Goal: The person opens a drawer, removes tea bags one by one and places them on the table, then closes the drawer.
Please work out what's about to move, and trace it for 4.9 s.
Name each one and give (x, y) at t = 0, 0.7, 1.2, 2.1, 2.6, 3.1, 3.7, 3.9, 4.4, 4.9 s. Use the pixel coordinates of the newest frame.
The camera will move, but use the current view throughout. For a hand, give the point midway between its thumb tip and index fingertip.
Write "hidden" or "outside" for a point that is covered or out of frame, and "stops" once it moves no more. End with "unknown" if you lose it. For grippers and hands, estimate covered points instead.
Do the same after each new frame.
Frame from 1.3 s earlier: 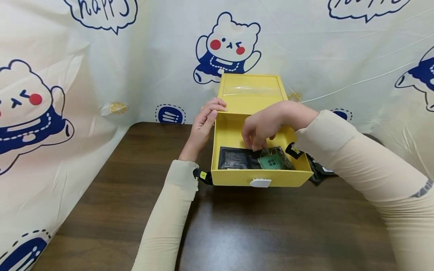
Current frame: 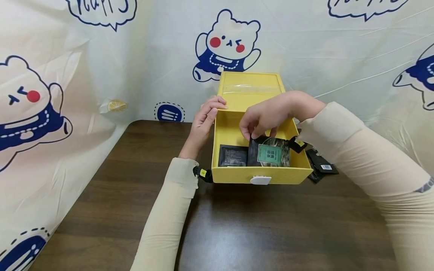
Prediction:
dark tea bag with green label: (269, 153) (285, 133) (312, 125) (336, 151) (332, 160) stops
right hand: (245, 139) (266, 111) (299, 103) (332, 140) (333, 152) (337, 151) (317, 109) (303, 94) (258, 94) (230, 131)

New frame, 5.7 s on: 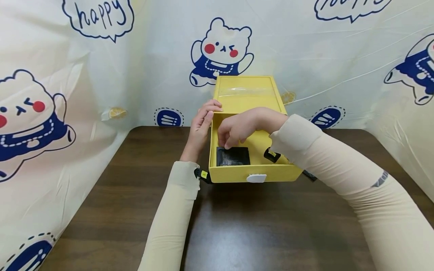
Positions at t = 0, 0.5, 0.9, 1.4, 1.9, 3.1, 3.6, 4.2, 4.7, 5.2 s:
black tea bag with barcode: (233, 156) (233, 155) (235, 152) (242, 143) (273, 123) (339, 142) (335, 156) (334, 161) stops
right hand: (218, 148) (220, 147) (222, 141) (232, 126) (263, 104) (329, 131) (331, 144) (328, 148) (323, 123) (314, 116)

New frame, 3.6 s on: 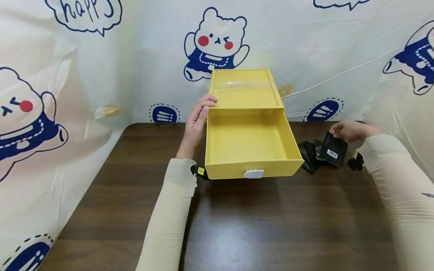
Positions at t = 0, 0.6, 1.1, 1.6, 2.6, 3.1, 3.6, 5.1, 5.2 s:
yellow drawer with white tab handle: (253, 148) (253, 148) (253, 148) (253, 148) (251, 144) (245, 131) (243, 122) (246, 120) (246, 120)
right hand: (328, 137) (326, 142) (321, 117) (311, 111) (255, 168) (250, 140) (247, 123) (242, 143) (242, 145)

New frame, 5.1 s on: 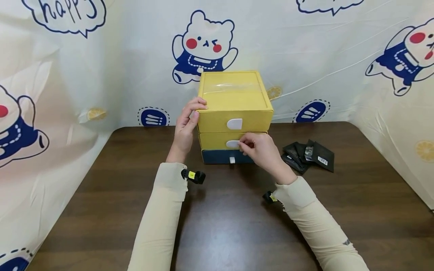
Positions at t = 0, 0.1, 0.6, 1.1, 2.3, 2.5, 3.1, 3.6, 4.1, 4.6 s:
yellow drawer with white tab handle: (231, 142) (231, 143) (232, 151) (235, 159) (238, 170) stops
right hand: (233, 145) (232, 147) (234, 161) (238, 174) (242, 197) (242, 198) (249, 182) (227, 153) (231, 165) (232, 159)

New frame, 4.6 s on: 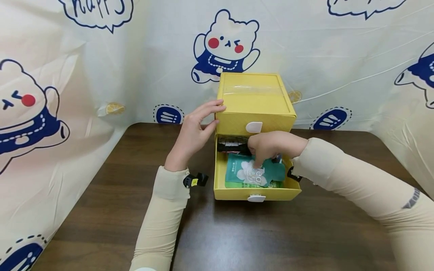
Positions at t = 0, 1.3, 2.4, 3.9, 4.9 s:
teal packet with white flower: (254, 171) (319, 157) (325, 193) (323, 198) (323, 198)
black tea bag with barcode: (270, 158) (270, 158) (270, 158) (263, 166) (248, 173)
right hand: (249, 162) (321, 148) (323, 185) (252, 151) (240, 163)

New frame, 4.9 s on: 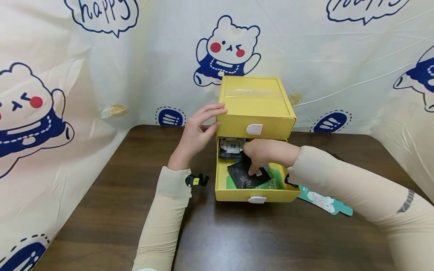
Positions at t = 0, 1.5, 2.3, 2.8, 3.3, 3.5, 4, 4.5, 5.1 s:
black tea bag with barcode: (249, 174) (249, 168) (314, 150) (334, 178) (331, 193) (328, 197) stops
right hand: (241, 164) (244, 152) (315, 136) (336, 171) (336, 180) (336, 173) (295, 141) (245, 152) (226, 152)

